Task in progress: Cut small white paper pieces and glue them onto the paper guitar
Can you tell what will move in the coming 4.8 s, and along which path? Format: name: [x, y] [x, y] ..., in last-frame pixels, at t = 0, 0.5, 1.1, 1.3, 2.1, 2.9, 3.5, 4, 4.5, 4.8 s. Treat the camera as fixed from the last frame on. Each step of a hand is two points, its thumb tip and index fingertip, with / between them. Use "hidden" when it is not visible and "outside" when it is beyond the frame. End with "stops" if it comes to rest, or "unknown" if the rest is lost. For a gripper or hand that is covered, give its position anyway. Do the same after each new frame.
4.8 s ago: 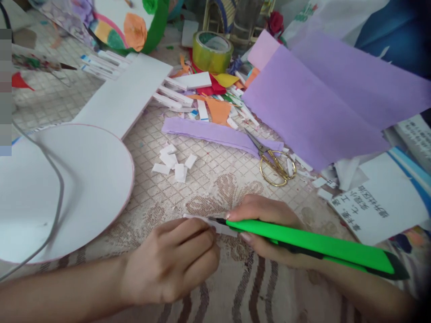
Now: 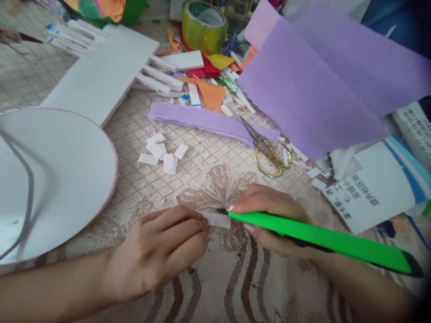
green utility knife: [320, 238] [323, 240] [325, 249] [326, 245] [369, 238] [316, 250] [308, 254] [290, 264] [281, 264] [278, 265]
white foam strip: [207, 218] [209, 218] [210, 220] [210, 220] [212, 221] [211, 228] [214, 224] [215, 223] stops
white foam strip: hidden hidden hidden hidden [208, 212] [197, 205] hidden hidden hidden hidden
left hand: [198, 242]/[208, 244] [198, 245]/[208, 241] [199, 245]/[207, 242] [198, 242]/[210, 242] [192, 234]/[208, 233] [197, 210]/[202, 203] [212, 222]/[218, 219] [218, 222]/[221, 219] stops
right hand: [243, 222]/[229, 217] [247, 223]/[232, 223] [245, 227]/[230, 226] [250, 228]/[235, 227] [285, 208]/[284, 190] [263, 209]/[258, 190] [258, 211]/[253, 194] [244, 225]/[239, 206] [240, 229]/[234, 213] unknown

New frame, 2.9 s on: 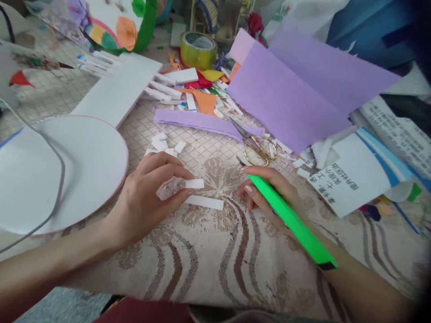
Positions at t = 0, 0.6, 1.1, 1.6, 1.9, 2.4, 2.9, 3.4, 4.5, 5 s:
green utility knife: [290, 216] [284, 222] [269, 228] [261, 228] [259, 229] [255, 231] [254, 224] [288, 213] [294, 217] [297, 217]
white foam strip: [203, 202] [207, 203] [208, 201] [208, 201] [210, 202] [210, 201] [200, 194] stops
left hand: [192, 188]/[196, 182] [206, 203]/[211, 201] [211, 202]/[214, 200] [213, 202]/[216, 200] [213, 202]/[215, 202] [214, 202]/[215, 199] [197, 225]/[221, 219] [197, 234]/[219, 227] [200, 225]/[215, 219] [199, 228]/[213, 221]
right hand: [249, 190]/[243, 173] [246, 193]/[239, 176] [233, 205]/[227, 186] [230, 207]/[223, 190] unknown

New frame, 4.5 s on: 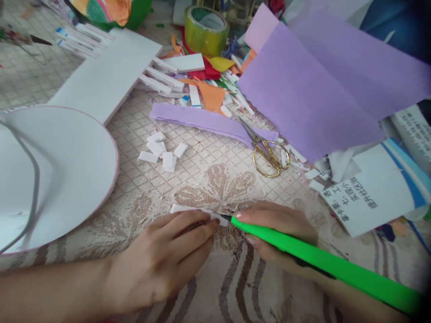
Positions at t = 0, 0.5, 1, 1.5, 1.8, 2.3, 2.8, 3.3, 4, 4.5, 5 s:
green utility knife: [323, 261] [325, 259] [327, 258] [329, 255] [345, 236] [330, 251] [324, 255] [344, 234] [297, 232] [302, 245] [323, 244]
left hand: [202, 255]/[218, 241] [200, 257]/[216, 243] [200, 257]/[217, 241] [199, 258]/[215, 244] [198, 257]/[216, 243] [200, 259]/[217, 240] [199, 260]/[218, 243] [198, 264]/[216, 245] [199, 265]/[216, 245] stops
right hand: [250, 236]/[234, 221] [249, 234]/[234, 224] [252, 232]/[237, 222] [261, 233]/[244, 224] [279, 223]/[269, 215] [253, 227]/[242, 220] [249, 229]/[235, 220] [279, 223]/[269, 217] [234, 217]/[219, 211] [234, 221]/[218, 218] [263, 226]/[250, 224]

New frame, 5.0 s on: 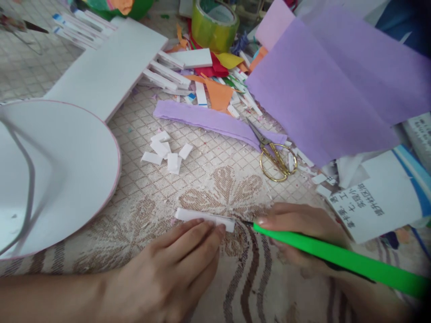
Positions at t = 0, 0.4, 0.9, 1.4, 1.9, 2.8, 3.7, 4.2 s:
green utility knife: [340, 258] [329, 249] [308, 240] [315, 247] [348, 249] [311, 257] [304, 243] [331, 238]
right hand: [272, 234]/[259, 232] [250, 224]/[234, 219] [237, 224]/[223, 219] [243, 226]/[230, 222] [282, 231]/[270, 225] [238, 229]/[223, 226] [231, 226]/[216, 218] [266, 220]/[252, 217]

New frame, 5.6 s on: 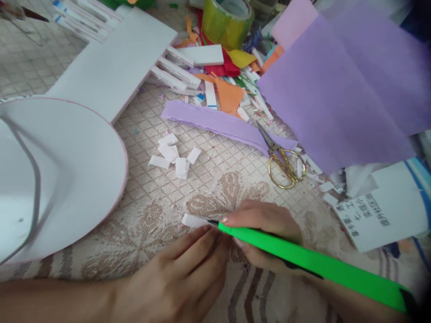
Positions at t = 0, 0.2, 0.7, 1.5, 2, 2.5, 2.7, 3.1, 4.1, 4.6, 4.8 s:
green utility knife: [311, 263] [309, 262] [306, 265] [325, 263] [309, 262] [316, 265] [332, 261] [345, 254] [377, 268] [386, 301] [369, 299]
white foam strip: [204, 224] [204, 224] [202, 224] [210, 225] [203, 224] [205, 224] [210, 225] stops
left hand: [216, 283]/[231, 264] [217, 282]/[231, 264] [216, 285]/[231, 267] [215, 283]/[230, 261] [217, 285]/[232, 261] [216, 286]/[231, 263] [216, 286]/[230, 262] [213, 286]/[229, 262] [210, 284]/[228, 264] [216, 280]/[239, 255] [219, 274]/[238, 252]
right hand: [236, 237]/[223, 228] [233, 239]/[219, 231] [229, 235]/[216, 230] [249, 234]/[237, 230] [233, 234]/[220, 231] [238, 235]/[224, 233] [257, 231]/[245, 233] [274, 225]/[264, 214] [303, 221]/[309, 196] [280, 252]/[280, 238] [276, 258]/[272, 245]

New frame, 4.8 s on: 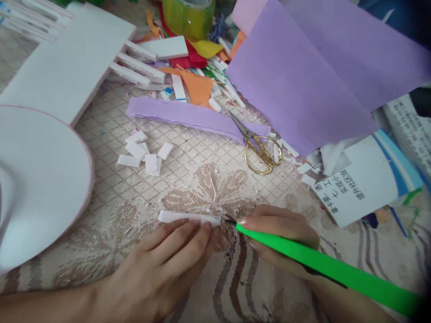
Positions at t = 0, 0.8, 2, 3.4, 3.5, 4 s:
green utility knife: [327, 267] [315, 274] [341, 244] [328, 285] [315, 287] [235, 190]
white foam strip: [190, 218] [189, 218] [202, 230] [175, 197] [167, 194] [175, 192]
left hand: [194, 265]/[217, 242] [193, 266]/[213, 247] [191, 228]/[204, 223] [173, 204]/[182, 194] [165, 198]/[175, 188] [169, 196]/[179, 189]
right hand: [249, 242]/[240, 230] [249, 246]/[236, 234] [268, 214]/[262, 197] [269, 227]/[268, 200] [240, 241]/[226, 213] [245, 178]/[221, 166]

